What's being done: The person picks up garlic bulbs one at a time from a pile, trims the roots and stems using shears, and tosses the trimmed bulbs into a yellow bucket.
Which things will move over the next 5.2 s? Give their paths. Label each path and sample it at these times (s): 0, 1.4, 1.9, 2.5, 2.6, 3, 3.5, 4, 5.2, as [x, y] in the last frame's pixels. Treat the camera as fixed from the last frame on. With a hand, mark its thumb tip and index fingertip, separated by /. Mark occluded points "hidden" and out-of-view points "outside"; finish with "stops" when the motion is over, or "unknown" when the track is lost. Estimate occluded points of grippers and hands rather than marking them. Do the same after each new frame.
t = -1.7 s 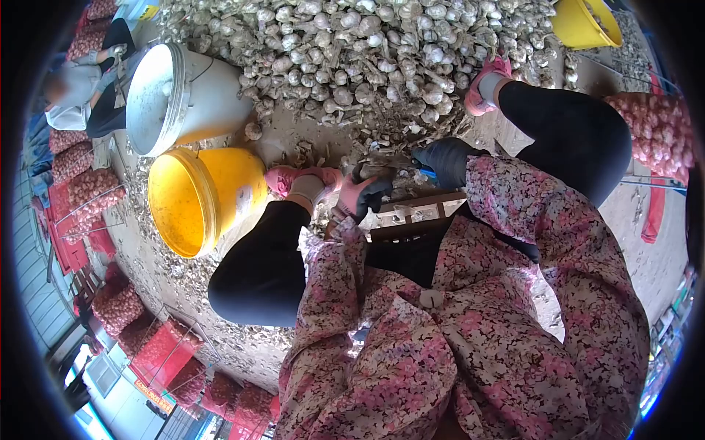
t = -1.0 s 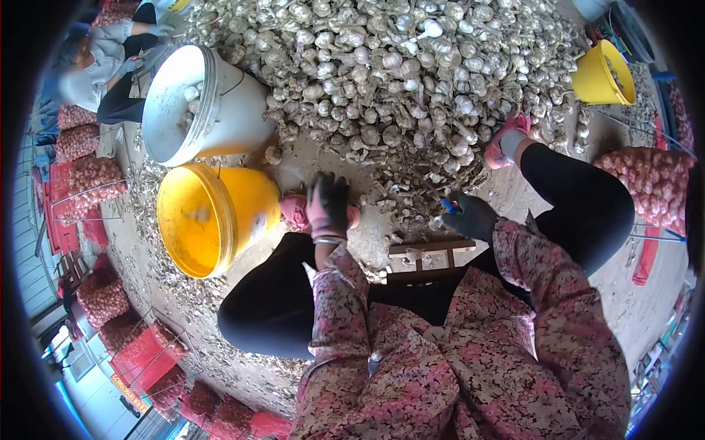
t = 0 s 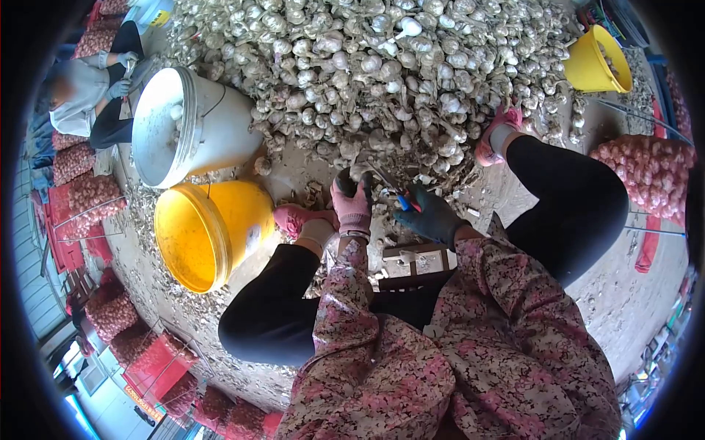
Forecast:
blue-handled shears: [398, 195] [391, 218] [409, 212] [380, 173] [374, 172] [377, 203] [390, 215] [396, 214] [367, 162]
garlic bulb: [359, 172] [361, 207] [350, 216] hidden hidden hidden hidden hidden hidden
garlic bulb: hidden hidden hidden hidden hidden [339, 194] [347, 198] [366, 205] hidden
left hand: [359, 176]/[346, 168] [370, 217]/[359, 196] [352, 225]/[343, 212] [367, 206]/[361, 213] [353, 202]/[358, 205] [316, 190]/[352, 191] [362, 203]/[338, 189] [381, 217]/[357, 198] [328, 187]/[329, 187]
right hand: [398, 214]/[408, 197] [403, 234]/[404, 203] [415, 220]/[418, 208] [380, 187]/[394, 177] [374, 179]/[389, 170] [382, 219]/[392, 206] [403, 227]/[404, 191] [411, 226]/[410, 204] [372, 164]/[380, 134]

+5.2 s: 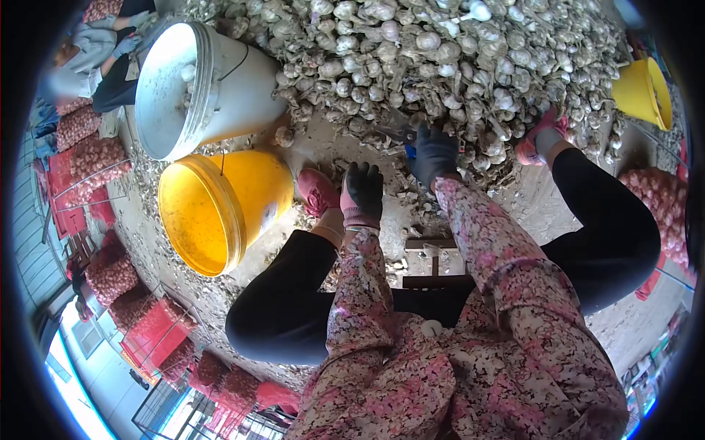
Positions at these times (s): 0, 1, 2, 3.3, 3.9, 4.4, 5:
blue-handled shears: [408, 148] [437, 204] [423, 221] [437, 237] [435, 241] [453, 207] [446, 205]
garlic bulb: hidden [375, 181] [385, 197] [399, 223] [404, 224] [400, 239] hidden
left hand: [363, 173]/[364, 173] [374, 179]/[385, 171] [399, 211]/[373, 187] [420, 237]/[396, 208] [422, 238]/[399, 212] [422, 251]/[411, 222] [357, 147]/[343, 134]
right hand: [413, 152]/[426, 120] [433, 217]/[442, 201] [434, 243]/[436, 198] [445, 250]/[454, 214] [443, 263]/[450, 223] [452, 215]/[460, 209] [438, 217]/[445, 212]

